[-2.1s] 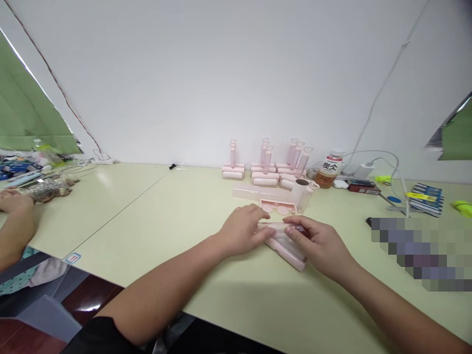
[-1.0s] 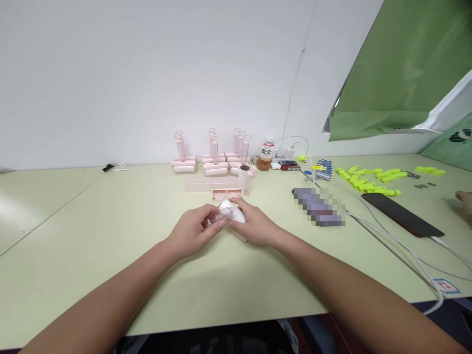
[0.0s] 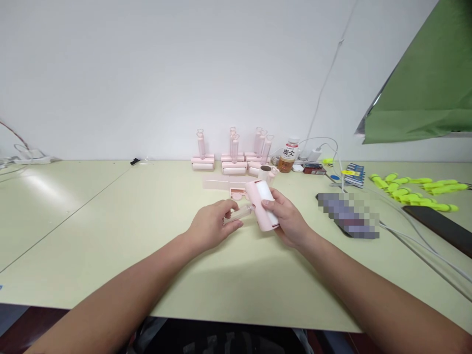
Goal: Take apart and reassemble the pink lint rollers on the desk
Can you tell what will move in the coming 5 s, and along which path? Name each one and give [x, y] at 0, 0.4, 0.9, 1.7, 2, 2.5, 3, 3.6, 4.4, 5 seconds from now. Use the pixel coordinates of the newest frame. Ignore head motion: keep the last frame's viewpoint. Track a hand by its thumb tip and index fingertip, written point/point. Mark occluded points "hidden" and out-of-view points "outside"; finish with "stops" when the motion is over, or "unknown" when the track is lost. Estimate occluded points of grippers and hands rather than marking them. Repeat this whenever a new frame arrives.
pink lint roller head with white roll: [263, 205] [261, 206] [258, 211] [246, 189] [260, 188] [255, 195] [246, 201] [242, 210] [239, 214] [243, 212]
clear pink roller handle: [242, 212] [241, 214] [237, 218] [235, 205] [263, 231] [266, 236] [264, 239] [264, 245] [264, 249] [268, 246]
translucent pink roller cover: [215, 184] [215, 184] [215, 184] [215, 184] [215, 184] [218, 182] [219, 178] [232, 193] stops
left hand: [240, 222]/[237, 212] [242, 220]/[241, 207] [240, 224]/[239, 215] [248, 209]/[241, 213] [261, 215]/[259, 219] [214, 184]/[214, 175] [215, 185]/[217, 182] [231, 205]/[236, 198] [229, 211]/[232, 208] [230, 213]/[234, 201]
right hand: [261, 200]/[258, 189] [258, 202]/[257, 191] [255, 207]/[253, 197] [263, 213]/[245, 206] [265, 195]/[254, 202] [261, 197]/[255, 211] [252, 205]/[248, 217] [245, 211]/[245, 223] [243, 214]/[244, 227] [244, 217]/[246, 229]

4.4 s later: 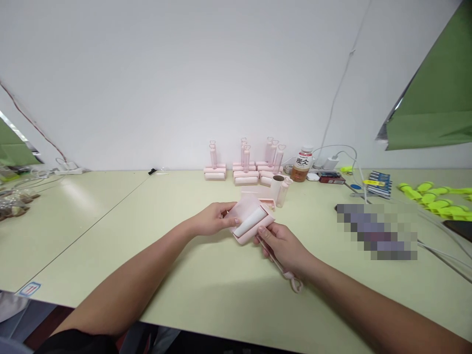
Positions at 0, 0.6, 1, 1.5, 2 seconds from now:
clear pink roller handle: [280, 263] [284, 259] [285, 265] [290, 267] [289, 268]
translucent pink roller cover: [244, 206] [246, 207] [244, 210] [244, 217] [245, 221]
left hand: [242, 221]/[245, 218] [243, 223]/[246, 210] [241, 227]/[244, 216] [242, 225]/[248, 220] [249, 230]/[261, 210]
right hand: [256, 224]/[257, 238] [258, 228]/[260, 240] [257, 229]/[261, 243] [258, 224]/[266, 245] [258, 225]/[264, 246]

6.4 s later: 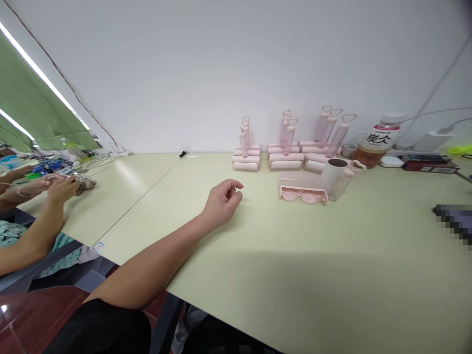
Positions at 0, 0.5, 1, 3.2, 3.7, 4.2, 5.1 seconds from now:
white lint paper roll: [331, 175] [331, 175] [331, 175] [331, 175] [331, 175] [331, 175] [342, 155]
left hand: [240, 193]/[242, 190] [300, 255]/[305, 259] [295, 264]/[303, 273] unknown

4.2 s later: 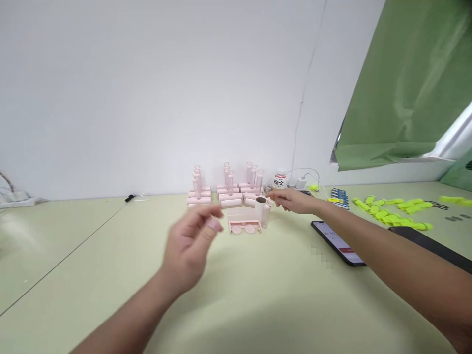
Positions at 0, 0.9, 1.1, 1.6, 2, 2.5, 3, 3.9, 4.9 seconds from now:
white lint paper roll: [260, 209] [261, 197] [223, 241] [222, 248] [223, 248] [223, 248] [224, 248] [236, 261] [231, 250]
round pink end cap: [251, 230] [251, 230] [251, 230] hidden hidden hidden [252, 244] [244, 250] [237, 239]
left hand: [221, 228]/[225, 224] [225, 233]/[234, 237] [219, 229]/[224, 232] [234, 249]/[228, 238] [235, 251]/[230, 242] [235, 254]/[231, 245] [236, 255]/[231, 248] [246, 275]/[245, 251] [241, 260]/[238, 244]
right hand: [278, 202]/[266, 198] [282, 212]/[273, 207] [246, 264]/[230, 254] [239, 254]/[237, 233] [237, 259]/[233, 239] [245, 260]/[243, 252] [254, 250]/[251, 252] [249, 253]/[241, 244] [248, 261]/[242, 232]

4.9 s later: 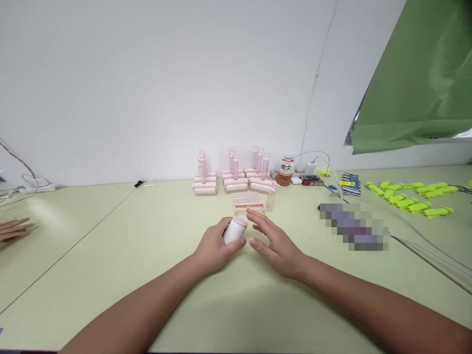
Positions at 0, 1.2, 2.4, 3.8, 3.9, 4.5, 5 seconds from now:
white lint paper roll: [235, 231] [221, 225] [226, 224] [232, 222] [231, 221] [236, 237] [235, 238]
round pink end cap: [240, 220] [205, 216] hidden hidden hidden hidden hidden
round pink end cap: hidden [255, 226] [258, 235] [247, 217] [246, 215] [246, 222] hidden
left hand: [245, 239]/[242, 225] [217, 207]/[215, 216] [219, 213]/[216, 219] [223, 214]/[222, 221] [223, 212]/[223, 219] [241, 234]/[237, 217] [238, 244]/[239, 219]
right hand: [251, 240]/[246, 214] [252, 231]/[250, 229] [261, 238]/[261, 242] [255, 229]/[259, 218] [249, 240]/[249, 222] [249, 250]/[245, 241] [262, 220]/[259, 207]

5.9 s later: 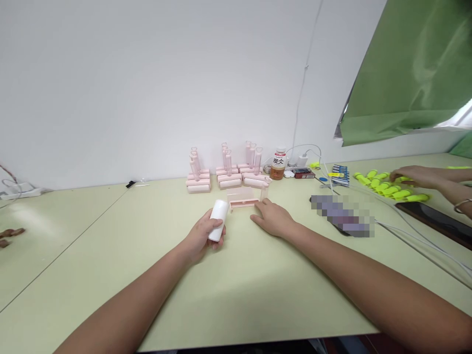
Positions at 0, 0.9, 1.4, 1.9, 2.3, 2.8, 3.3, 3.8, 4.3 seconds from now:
white lint paper roll: [218, 220] [214, 217] [204, 211] [235, 232] [238, 235] [234, 226] [236, 235] stops
pink roller frame: [244, 205] [238, 229] [239, 234] [252, 244] [253, 246] [247, 232] stops
left hand: [223, 220]/[225, 215] [216, 212]/[216, 216] [206, 206]/[207, 211] [242, 228]/[239, 229] [246, 235]/[245, 230] [239, 238]/[245, 218] unknown
right hand: [253, 215]/[255, 208] [250, 225]/[245, 216] [249, 216]/[248, 216] [249, 213]/[249, 217] [251, 212]/[249, 213] [248, 213]/[244, 212] [245, 233]/[250, 232] [245, 246]/[252, 237] [243, 246]/[254, 240]

